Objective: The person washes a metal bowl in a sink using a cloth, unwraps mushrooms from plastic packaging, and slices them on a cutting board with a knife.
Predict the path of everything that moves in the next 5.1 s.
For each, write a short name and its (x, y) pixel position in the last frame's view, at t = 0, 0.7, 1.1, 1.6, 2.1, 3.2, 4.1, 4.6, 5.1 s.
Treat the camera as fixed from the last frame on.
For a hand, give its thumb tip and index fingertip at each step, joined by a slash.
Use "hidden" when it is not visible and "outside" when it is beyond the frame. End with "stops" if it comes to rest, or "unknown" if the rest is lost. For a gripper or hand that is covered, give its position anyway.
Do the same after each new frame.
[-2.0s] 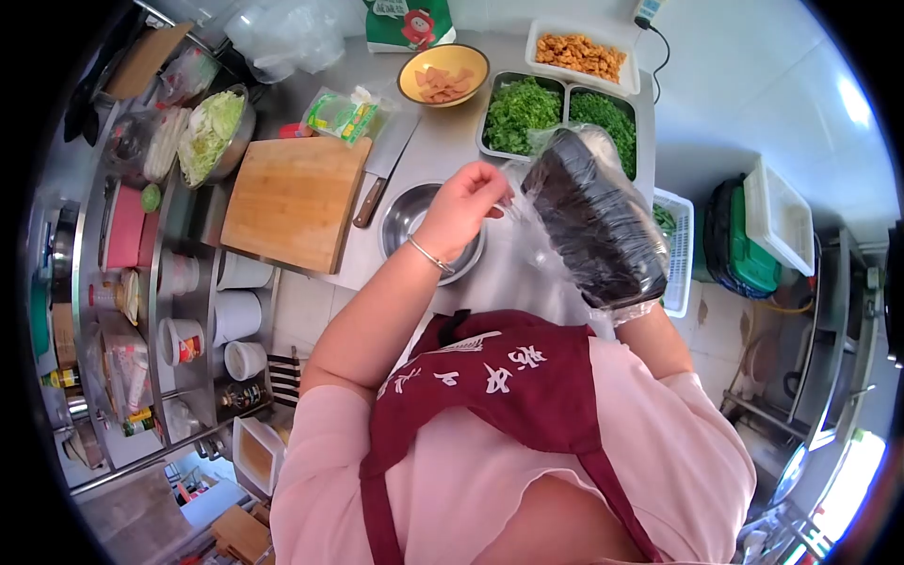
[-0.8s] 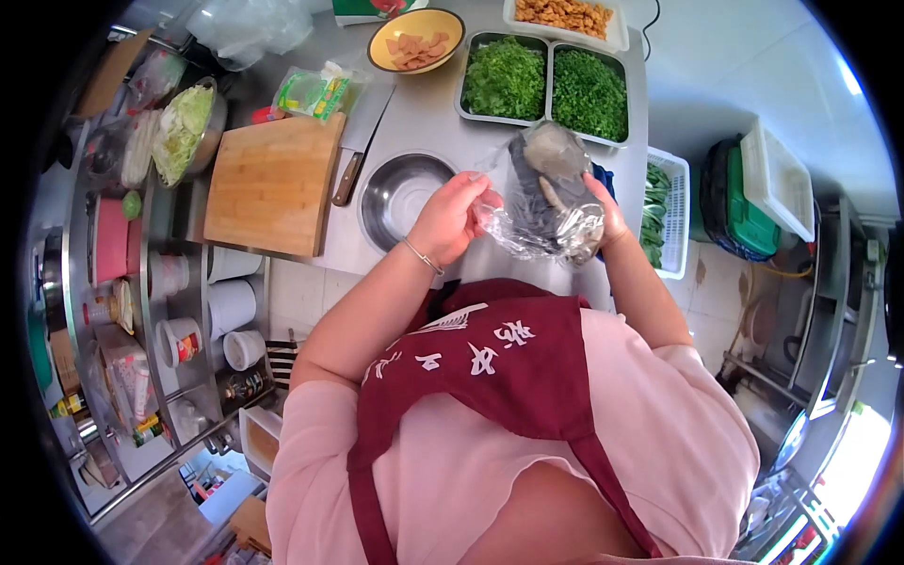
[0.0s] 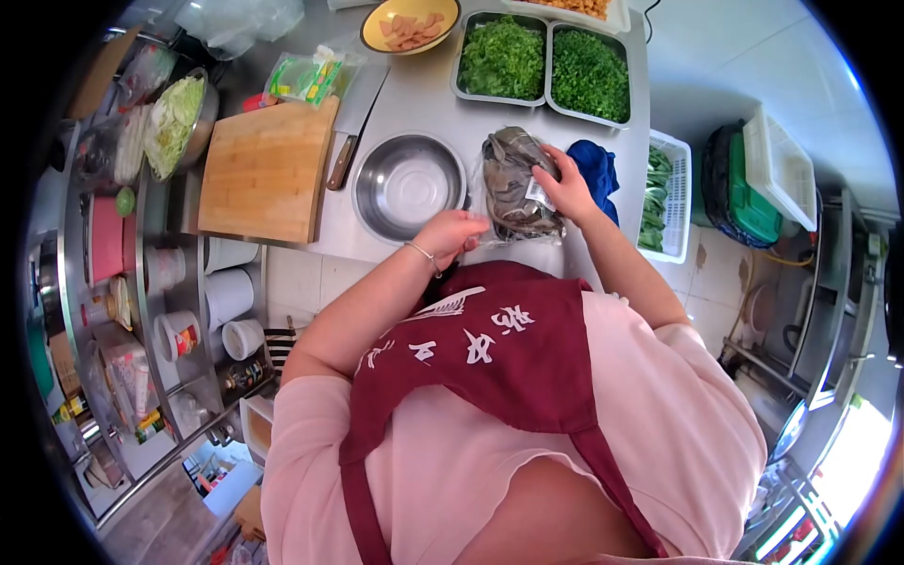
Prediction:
clear plastic wrap: (508, 188) (507, 189) (509, 185) (525, 186) (534, 189) (524, 156) (522, 127) (527, 129) (518, 131)
left hand: (486, 222)/(488, 224) (488, 242)/(487, 244) (480, 226)/(485, 229) (510, 181)/(518, 180) (494, 174)/(501, 173) (454, 153)/(437, 148) (487, 108)/(491, 112) (480, 109)/(473, 94) (551, 195)/(561, 177)
right hand: (535, 172)/(547, 147) (529, 164)/(544, 147) (529, 168)/(547, 145) (547, 228)/(555, 222) (578, 220)/(582, 212) (569, 162)/(573, 155) (562, 117)/(555, 113) (577, 181)/(582, 165) (577, 211)/(578, 192)

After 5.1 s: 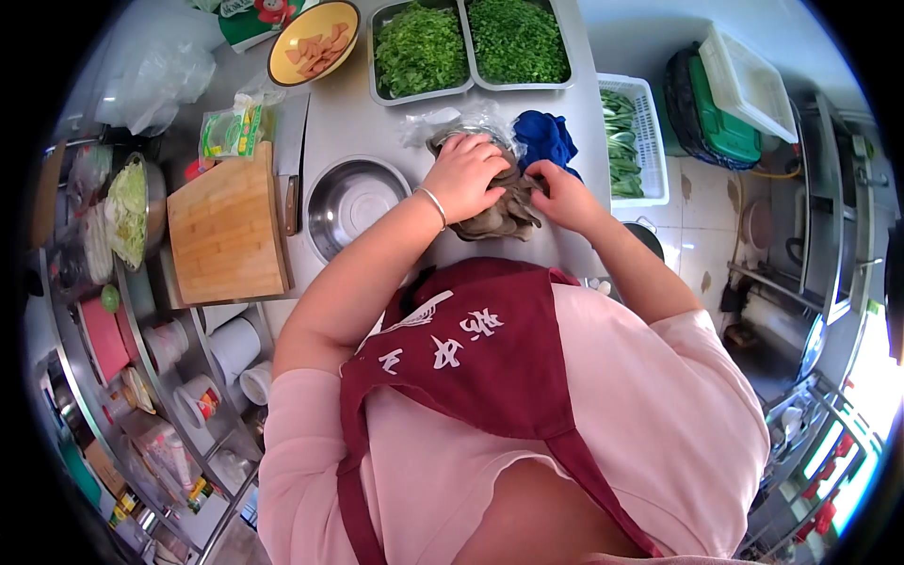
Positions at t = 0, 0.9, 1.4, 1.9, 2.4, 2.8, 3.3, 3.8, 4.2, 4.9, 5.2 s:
small oyster mushroom cluster: (528, 195) (544, 197) (468, 188) (399, 184) (365, 167) (351, 236) (320, 264) (225, 272) (233, 253) (236, 268) (240, 266)
cleaver with wooden handle: (291, 158) (291, 158) (291, 158) (291, 158) (291, 158) (291, 158) (291, 158) (281, 156) (286, 150) (227, 244) (231, 251)
left hand: (499, 189)/(505, 167) (491, 187)/(494, 163) (450, 171)/(447, 154) (385, 208)/(375, 188) (345, 231)/(329, 220) (349, 262)/(312, 215) (327, 289)/(299, 260) (228, 281)/(217, 273) (235, 262)/(221, 248) (232, 272)/(222, 257) (233, 267)/(225, 256)
right hand: (534, 196)/(531, 174) (556, 183)/(551, 168) (493, 170)/(481, 152) (429, 168)/(431, 164) (397, 183)/(388, 178) (384, 230)/(378, 216) (323, 244)/(328, 232) (266, 204)/(273, 176) (274, 192)/(291, 165) (239, 284)/(237, 264) (249, 288)/(246, 271)

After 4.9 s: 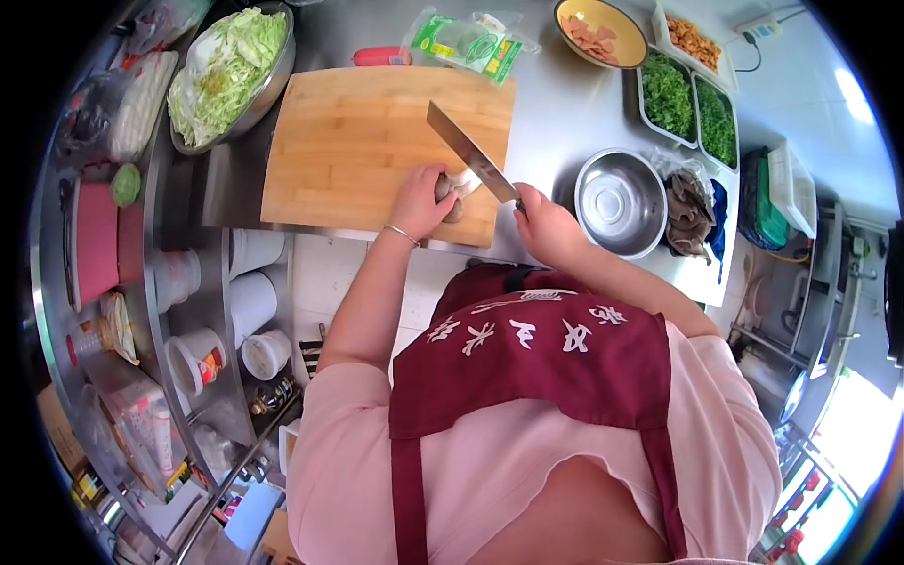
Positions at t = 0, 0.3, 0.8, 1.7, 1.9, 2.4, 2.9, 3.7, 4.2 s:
cleaver with wooden handle: (477, 158) (469, 171) (446, 166) (573, 117) (635, 156) (665, 193) (570, 114) (557, 113) (557, 113)
white mushroom stem end: hidden hidden (464, 168) (475, 146) (475, 114) (471, 31) (480, 39) stops
left hand: (455, 196)/(445, 171) (455, 191)/(441, 172) (449, 189)/(432, 176) (481, 155)/(474, 128) (486, 126)/(477, 107) (482, 38)/(462, 25) (445, 174)/(436, 166) (432, 168)/(427, 164) (453, 139)/(451, 138)
right hand: (519, 215)/(520, 189) (517, 225)/(518, 203) (506, 216)/(502, 201) (598, 196)/(606, 179) (643, 230)/(653, 214) (668, 260)/(677, 245) (568, 168)/(570, 129) (495, 170)/(493, 156) (515, 188)/(512, 177)

